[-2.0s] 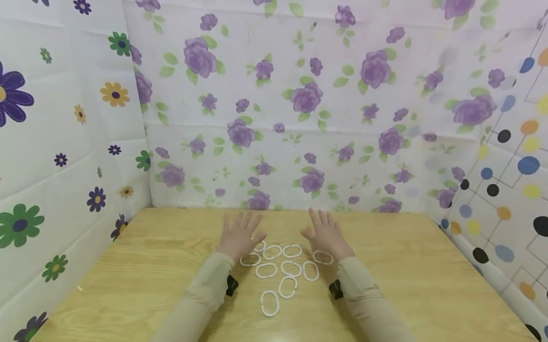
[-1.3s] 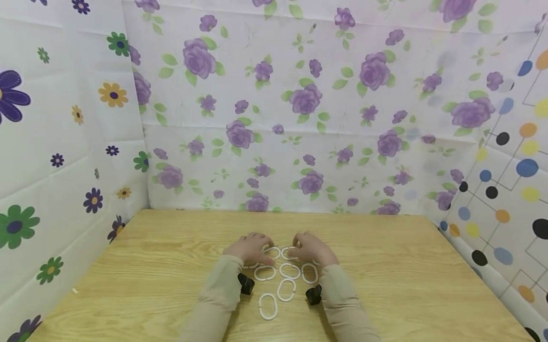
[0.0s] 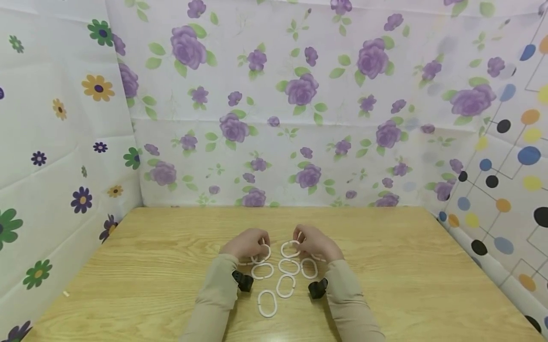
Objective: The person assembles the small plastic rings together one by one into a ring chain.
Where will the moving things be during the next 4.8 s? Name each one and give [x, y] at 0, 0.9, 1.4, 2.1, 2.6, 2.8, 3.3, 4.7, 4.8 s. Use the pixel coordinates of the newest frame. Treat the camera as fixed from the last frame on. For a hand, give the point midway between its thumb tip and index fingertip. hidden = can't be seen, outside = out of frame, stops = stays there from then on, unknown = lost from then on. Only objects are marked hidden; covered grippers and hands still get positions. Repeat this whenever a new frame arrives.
white plastic ring: [261, 253] [268, 241] [269, 240] [268, 242] [268, 242] [269, 242] [269, 241] [272, 247] [271, 249]
white plastic ring: [290, 249] [282, 250] [280, 248] [282, 241] [282, 237] [283, 236] [283, 236] [278, 234] [278, 234]
left hand: [267, 247] [268, 232] [269, 231] [269, 233] [268, 238] stops
right hand: [291, 242] [281, 241] [281, 239] [285, 236] [287, 233] [288, 232] [286, 231] [290, 260] [290, 261]

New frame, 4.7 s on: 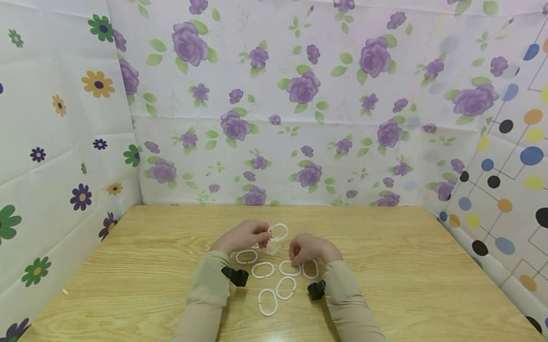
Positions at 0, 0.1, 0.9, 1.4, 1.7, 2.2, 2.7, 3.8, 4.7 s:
white plastic ring: [272, 246] [271, 248] [273, 250] [274, 250] [274, 252] [271, 253] [273, 254] [280, 258] [282, 258]
white plastic ring: [278, 233] [278, 233] [279, 235] [278, 235] [278, 237] [278, 240] [278, 242] [277, 244] [278, 247]
white plastic ring: [289, 268] [289, 268] [289, 256] [293, 251] [298, 245] [297, 239] [288, 240] [284, 243] [284, 238]
right hand: [290, 260] [290, 260] [289, 249] [290, 243] [291, 236] [289, 229] [283, 229] [278, 233] [278, 228]

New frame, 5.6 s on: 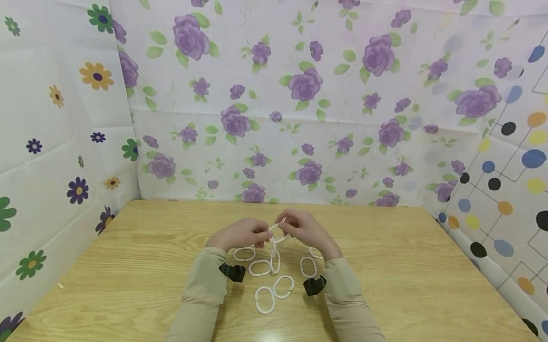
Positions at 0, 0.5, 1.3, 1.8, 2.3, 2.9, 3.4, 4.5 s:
white plastic ring: [319, 252] [319, 252] [322, 255] [321, 255] [318, 241] [310, 240] [297, 225] [281, 220]
right hand: [276, 222] [291, 224] [318, 248] [317, 247] [316, 235] [304, 229] [297, 220] [281, 218]

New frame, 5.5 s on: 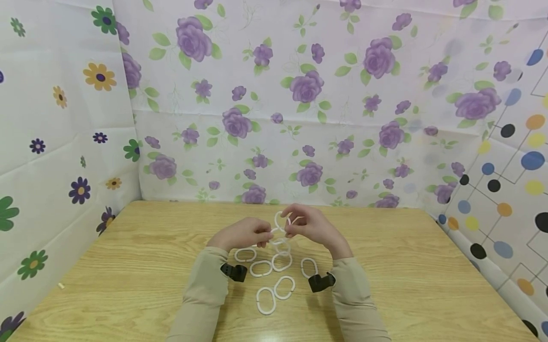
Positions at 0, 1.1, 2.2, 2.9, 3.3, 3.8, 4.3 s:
white plastic ring: [281, 247] [280, 255] [282, 265] [278, 248] [281, 250] [285, 254] [280, 249]
white plastic ring: [277, 236] [275, 244] [279, 254] [279, 235] [281, 238] [282, 242] [281, 235]
white plastic ring: [283, 221] [285, 230] [281, 237] [279, 217] [277, 224] [278, 230] [278, 222]
left hand: [268, 238] [263, 242] [273, 242] [271, 224] [274, 222] [272, 230] [269, 220]
right hand: [279, 221] [280, 223] [274, 228] [280, 222] [280, 225] [280, 227] [302, 248]

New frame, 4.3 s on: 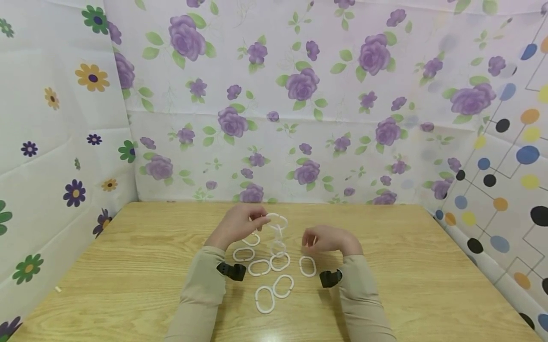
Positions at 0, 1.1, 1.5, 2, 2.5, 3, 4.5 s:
white plastic ring: [277, 248] [278, 250] [276, 254] [279, 259] [279, 258] [277, 262] [279, 254]
white plastic ring: [278, 234] [280, 238] [277, 243] [281, 247] [279, 247] [280, 250] [275, 239]
white plastic ring: [276, 221] [276, 226] [275, 229] [276, 232] [276, 233] [280, 234] [271, 224]
white plastic ring: [307, 266] [296, 251] [295, 226] [290, 232] [290, 232] [287, 229] [274, 210]
left hand: [266, 219] [267, 223] [269, 224] [270, 228] [269, 230] [271, 230] [263, 218]
right hand: [300, 246] [298, 240] [300, 221] [294, 225] [294, 225] [291, 223] [283, 232]

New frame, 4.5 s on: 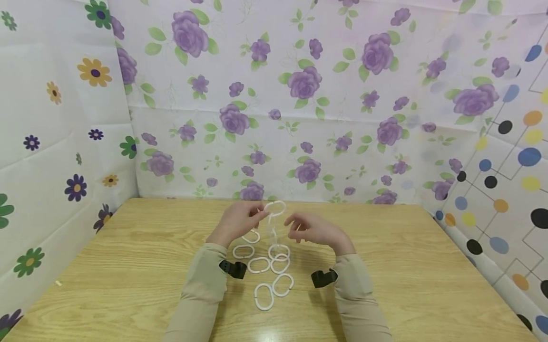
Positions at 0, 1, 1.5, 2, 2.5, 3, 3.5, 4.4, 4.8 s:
white plastic ring: [271, 222] [270, 226] [270, 228] [270, 230] [272, 234] [273, 236] [273, 239] stops
white plastic ring: [275, 208] [274, 212] [275, 215] [276, 217] [278, 222] [279, 224] [279, 226] stops
white plastic ring: [283, 285] [286, 274] [292, 271] [294, 235] [294, 219] [296, 214] [295, 214] [295, 213] [290, 213]
left hand: [263, 216] [263, 217] [263, 219] [264, 221] [266, 225] [266, 227] [266, 229] stops
right hand: [283, 230] [287, 263] [293, 257] [296, 234] [297, 219] [296, 220] [295, 221] [294, 219] [290, 219]

